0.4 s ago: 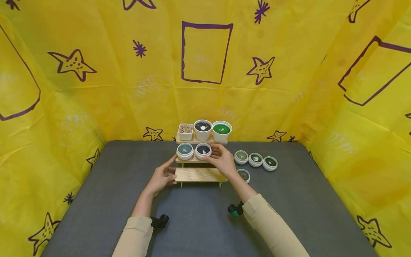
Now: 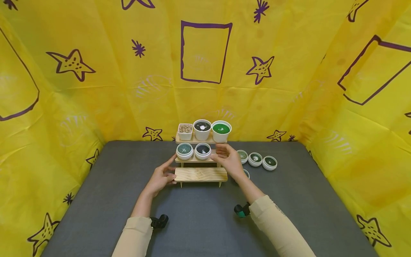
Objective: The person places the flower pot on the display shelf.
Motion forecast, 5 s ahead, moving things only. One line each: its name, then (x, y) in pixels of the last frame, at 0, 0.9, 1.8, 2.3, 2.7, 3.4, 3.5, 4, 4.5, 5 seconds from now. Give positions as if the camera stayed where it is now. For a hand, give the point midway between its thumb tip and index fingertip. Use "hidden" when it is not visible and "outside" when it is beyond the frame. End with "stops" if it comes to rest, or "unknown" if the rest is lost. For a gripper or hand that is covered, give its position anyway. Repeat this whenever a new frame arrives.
small round white pot with teal and brown filling: (246, 175) (246, 175) (246, 175) (242, 176) (242, 177) (242, 177) (242, 177) (242, 175) (244, 171) (242, 164)
right hand: (211, 152) (234, 156) (241, 170) (240, 175) (240, 176) (240, 177) (240, 177) (241, 176) (242, 171) (241, 164)

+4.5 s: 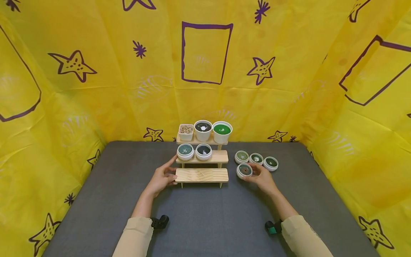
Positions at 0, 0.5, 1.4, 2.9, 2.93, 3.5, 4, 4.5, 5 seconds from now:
small round white pot with teal and brown filling: (245, 171) (243, 164) (234, 156) (222, 152) stops
right hand: (243, 172) (241, 165) (233, 157) (221, 153) (221, 153) (220, 152) (220, 153) (223, 154) (233, 155)

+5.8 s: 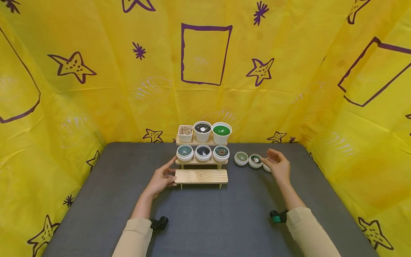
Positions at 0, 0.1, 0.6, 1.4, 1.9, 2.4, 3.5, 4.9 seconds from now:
small round white pot with dark green filling: (268, 166) (268, 166) (268, 166) (270, 164) (270, 165) (271, 164) (275, 160) (239, 168)
right hand: (264, 155) (266, 155) (273, 158) (271, 163) (271, 164) (271, 165) (275, 159) (238, 169)

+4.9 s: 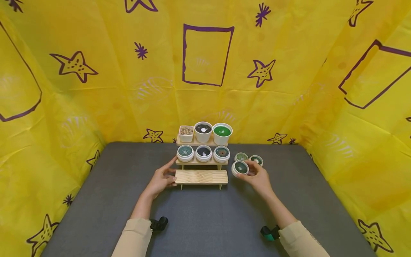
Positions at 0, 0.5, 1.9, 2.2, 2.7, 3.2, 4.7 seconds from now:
small round white pot with dark green filling: (240, 169) (230, 174) (193, 174) (187, 173) (183, 173) stops
right hand: (238, 169) (228, 174) (190, 175) (183, 174) (179, 174) (179, 174) (207, 175)

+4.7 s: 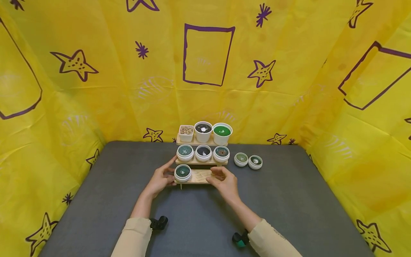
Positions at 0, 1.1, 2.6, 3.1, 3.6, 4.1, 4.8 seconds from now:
right hand: (206, 175) (239, 169) (257, 162) (256, 162) (256, 163) stops

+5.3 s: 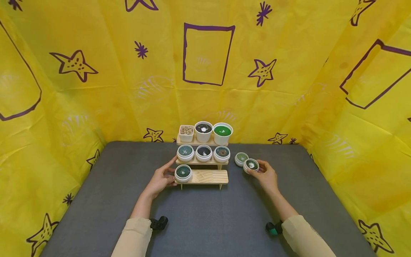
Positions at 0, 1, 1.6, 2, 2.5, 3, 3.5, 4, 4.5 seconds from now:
small round white pot with green filling and white center: (251, 166) (235, 172) (225, 175) (218, 176) (210, 174) (204, 174) stops
right hand: (251, 166) (233, 173) (223, 177) (216, 177) (207, 176) (202, 174) (200, 174) (202, 174) (213, 173)

